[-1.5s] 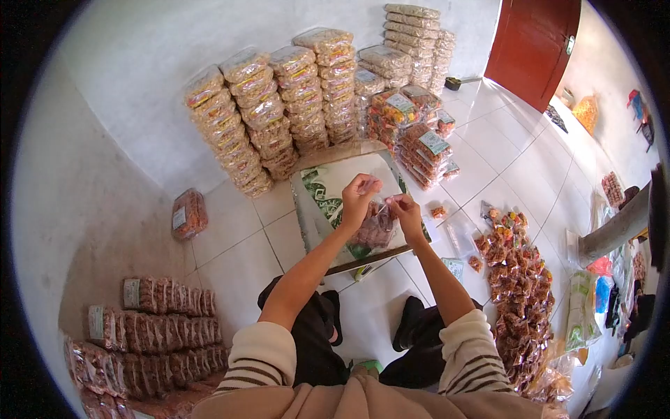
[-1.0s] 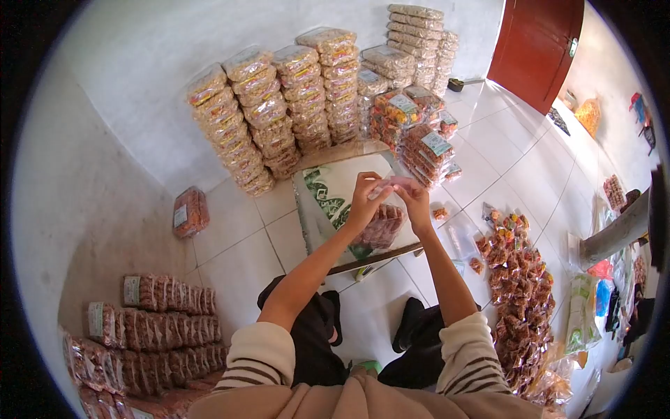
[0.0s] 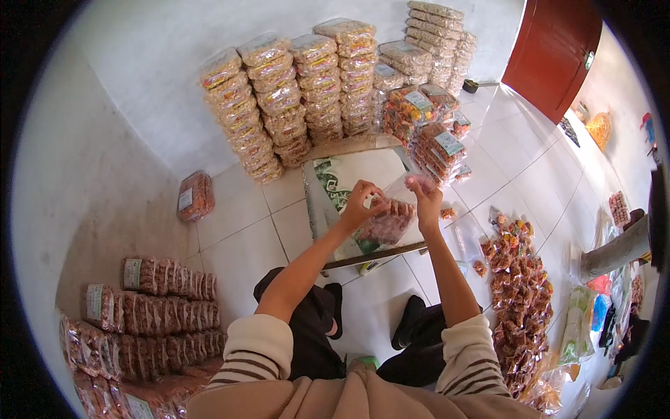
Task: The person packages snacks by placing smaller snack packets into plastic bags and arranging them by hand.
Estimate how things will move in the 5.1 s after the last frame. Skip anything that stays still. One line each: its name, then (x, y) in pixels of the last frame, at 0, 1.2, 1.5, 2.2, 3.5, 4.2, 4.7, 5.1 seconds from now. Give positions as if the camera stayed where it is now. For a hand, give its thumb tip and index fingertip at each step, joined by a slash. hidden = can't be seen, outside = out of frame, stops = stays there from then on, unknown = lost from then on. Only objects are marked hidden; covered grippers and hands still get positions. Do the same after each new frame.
clear plastic bag of brown snack packets: (388, 218) (400, 216) (398, 216) (398, 215) (400, 213) stops
left hand: (388, 206)/(380, 194) (405, 185)/(400, 179) (413, 194)/(404, 176) (415, 188)/(413, 186) (418, 186)/(415, 185) (410, 177)/(394, 160) (400, 194)/(392, 188) (400, 193)/(392, 187)
right hand: (410, 179)/(408, 178) (411, 181)/(412, 177) (411, 180)/(412, 177) (424, 177)/(423, 173) (426, 174)/(422, 176) (422, 184)/(417, 195) (428, 183)/(422, 195) (430, 185)/(424, 193)

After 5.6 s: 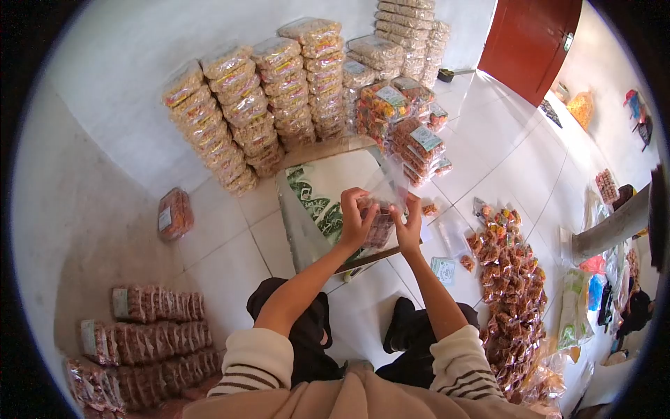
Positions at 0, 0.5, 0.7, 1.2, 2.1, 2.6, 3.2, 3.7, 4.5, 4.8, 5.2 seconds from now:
left hand: (376, 205)/(366, 191) (374, 204)/(370, 193) (374, 200)/(371, 192) (378, 197)/(375, 194) (387, 196)/(385, 193) (378, 212)/(370, 194) (395, 195)/(389, 190) (392, 194)/(385, 193) (394, 197)/(382, 199) (391, 195)/(381, 201) (382, 193)/(374, 200)
right hand: (390, 207)/(403, 193) (393, 201)/(396, 193) (395, 199)/(394, 193) (396, 196)/(400, 185) (395, 183)/(394, 178) (396, 182)/(396, 179) (392, 187)/(392, 179) (395, 204)/(395, 207) (406, 200)/(401, 210) (401, 198)/(398, 205) (394, 195)/(387, 203)

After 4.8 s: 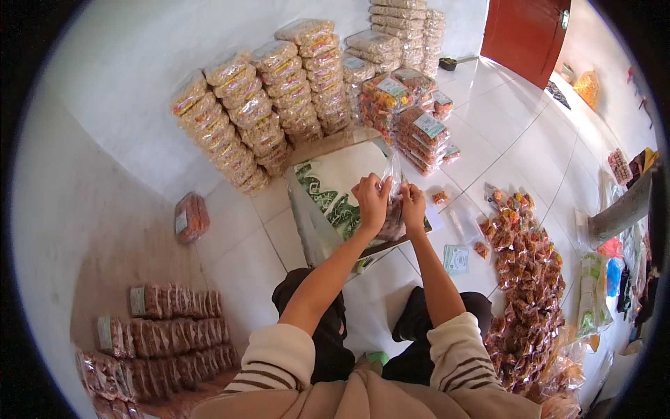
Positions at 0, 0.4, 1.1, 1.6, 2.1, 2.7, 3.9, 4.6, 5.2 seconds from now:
clear plastic bag of brown snack packets: (393, 212) (390, 212) (383, 216) (380, 217) (380, 216) (376, 212) (374, 218) stops
left hand: (391, 180)/(381, 186) (382, 178)/(374, 186) (391, 202)/(381, 174) (381, 200)/(376, 193) (382, 193)/(377, 189) (375, 191)/(370, 187) (373, 201)/(367, 196) stops
right hand: (403, 183)/(401, 191) (394, 180)/(389, 189) (390, 190)/(386, 192) (391, 188)/(392, 187) (395, 188)/(396, 189) (390, 188)/(394, 181) (385, 201)/(385, 194) (375, 190)/(377, 187) (381, 193)/(386, 194)

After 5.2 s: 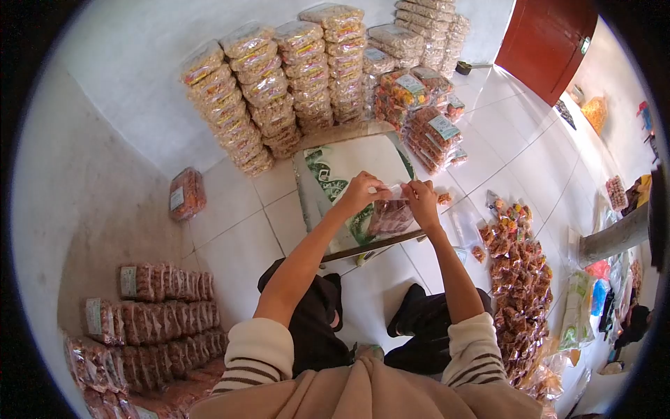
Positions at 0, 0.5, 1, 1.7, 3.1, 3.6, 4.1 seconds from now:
left hand: (389, 195)/(385, 188) (393, 197)/(390, 190) (408, 220)/(399, 193) (397, 194)/(397, 169) (387, 195)/(377, 185) (385, 193)/(376, 185) (389, 204)/(381, 195)
right hand: (401, 190)/(404, 191) (405, 204)/(406, 196) (410, 198)/(409, 193) (407, 189)/(407, 185) (403, 190)/(404, 188) (389, 179)/(394, 183) (395, 200)/(401, 200)

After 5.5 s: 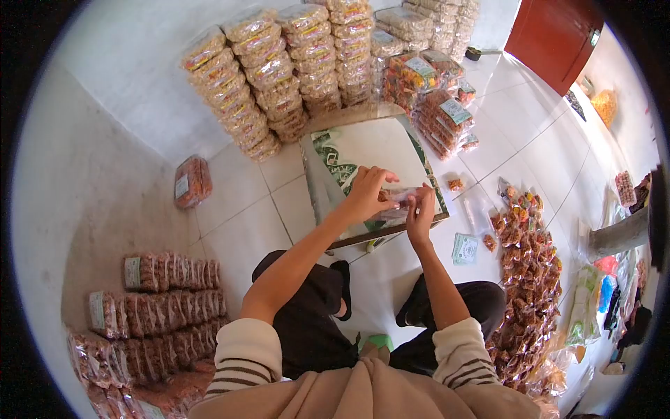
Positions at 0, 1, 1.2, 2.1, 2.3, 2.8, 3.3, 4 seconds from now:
clear plastic bag of brown snack packets: (396, 204) (398, 201) (397, 201) (395, 188) (395, 191) (394, 196) (393, 196) (399, 199)
left hand: (395, 204)/(395, 181) (396, 188)/(400, 176) (399, 187)/(399, 171) (397, 163)/(405, 155) (396, 173)/(405, 165) (396, 177)/(381, 176) (394, 178)/(395, 172) (404, 181)/(400, 169)
right hand: (412, 194)/(415, 193) (410, 181)/(411, 181) (408, 179)/(411, 179) (414, 165)/(418, 162) (416, 172)/(417, 170) (403, 184)/(402, 172) (405, 180)/(405, 176) (409, 175)/(408, 173)

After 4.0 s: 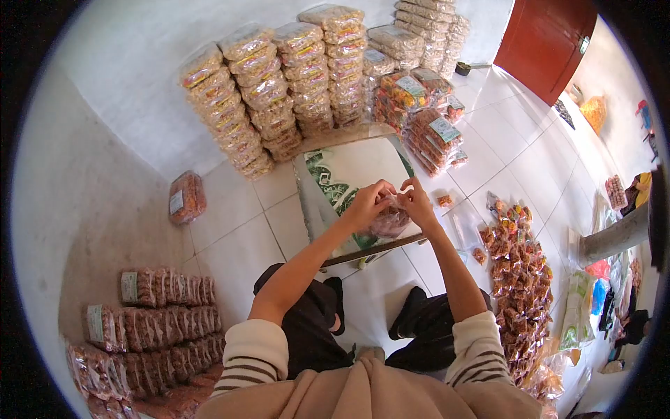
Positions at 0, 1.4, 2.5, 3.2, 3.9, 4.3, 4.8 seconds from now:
left hand: (394, 202)/(390, 191) (392, 200)/(379, 190) (389, 213)/(387, 208) (386, 207)/(382, 207) (385, 224)/(389, 214) (384, 221)/(387, 213) (387, 219)/(388, 212)
right hand: (399, 196)/(398, 194) (399, 212)/(399, 202) (404, 214)/(403, 210) (406, 218)/(402, 210) (402, 227)/(401, 216) (404, 225)/(401, 215) (404, 220)/(402, 213)

